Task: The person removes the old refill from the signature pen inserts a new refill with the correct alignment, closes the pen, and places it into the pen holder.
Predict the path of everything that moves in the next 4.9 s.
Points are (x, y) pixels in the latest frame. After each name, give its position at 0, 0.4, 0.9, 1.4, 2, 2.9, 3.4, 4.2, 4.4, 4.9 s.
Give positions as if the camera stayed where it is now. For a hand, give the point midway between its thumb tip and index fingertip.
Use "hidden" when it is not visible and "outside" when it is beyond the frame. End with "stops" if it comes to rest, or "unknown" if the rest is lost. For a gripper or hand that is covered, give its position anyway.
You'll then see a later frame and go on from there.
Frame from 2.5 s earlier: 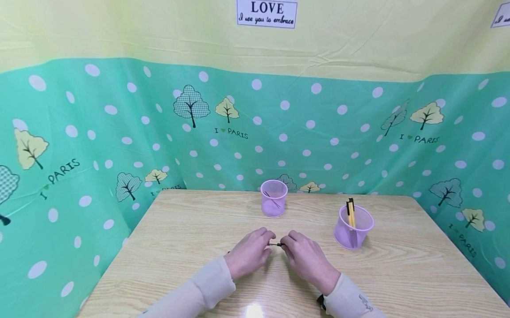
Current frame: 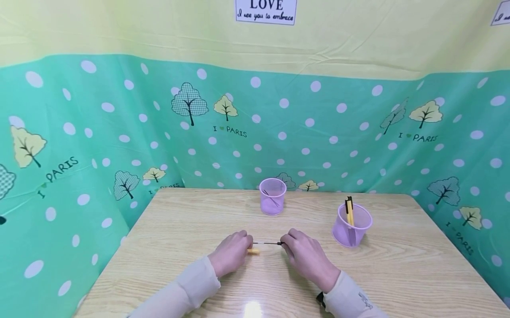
yellow pen barrel: (253, 251) (253, 247) (253, 242) (252, 242) (252, 242) (259, 244) (264, 246) (268, 246) stops
left hand: (244, 253) (243, 250) (243, 246) (241, 246) (242, 246) (250, 248) (257, 249) (262, 248) stops

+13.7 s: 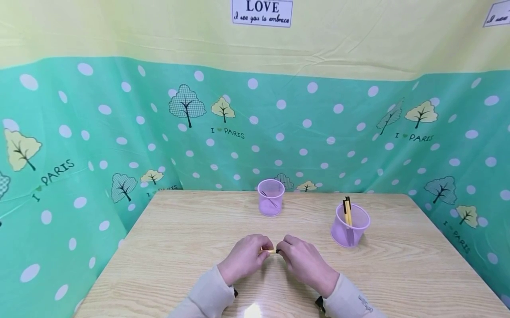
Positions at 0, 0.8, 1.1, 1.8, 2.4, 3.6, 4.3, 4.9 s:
yellow pen barrel: (269, 252) (272, 252) (272, 252) (268, 251) (269, 250) (264, 241) (263, 238) (264, 236)
left hand: (267, 255) (270, 250) (266, 255) (267, 255) (268, 253) (260, 239) (258, 236) (258, 234)

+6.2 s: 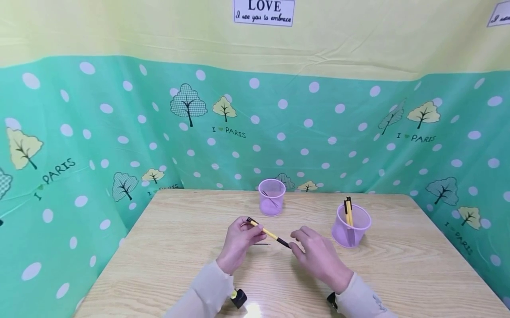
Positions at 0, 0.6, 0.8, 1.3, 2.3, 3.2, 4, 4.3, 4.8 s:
yellow pen barrel: (266, 231) (270, 224) (271, 222) (276, 217) (290, 209) (304, 205) (323, 203) (327, 206) (332, 210)
black pen tip section: (284, 243) (288, 234) (289, 231) (294, 227) (306, 219) (321, 215) (338, 213) (341, 216) (345, 221)
left hand: (257, 227) (259, 220) (260, 218) (265, 213) (279, 203) (293, 198) (313, 198) (319, 201) (324, 202)
right hand: (288, 243) (308, 235) (315, 232) (331, 224) (351, 216) (358, 219) (355, 223) stops

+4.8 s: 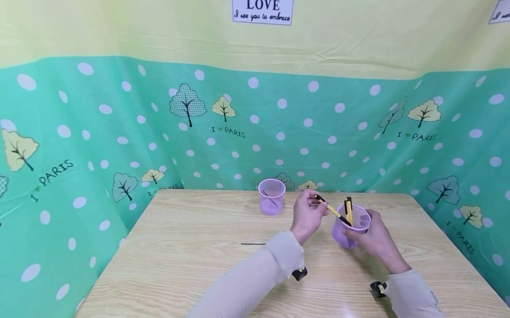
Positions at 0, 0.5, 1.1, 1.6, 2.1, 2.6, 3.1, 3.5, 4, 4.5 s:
yellow pen barrel: (332, 210) (337, 213) (339, 216) stops
left hand: (324, 202) (328, 205) (332, 210) (335, 211) (337, 211) (339, 211) (341, 213) (339, 213) (327, 215) (310, 215)

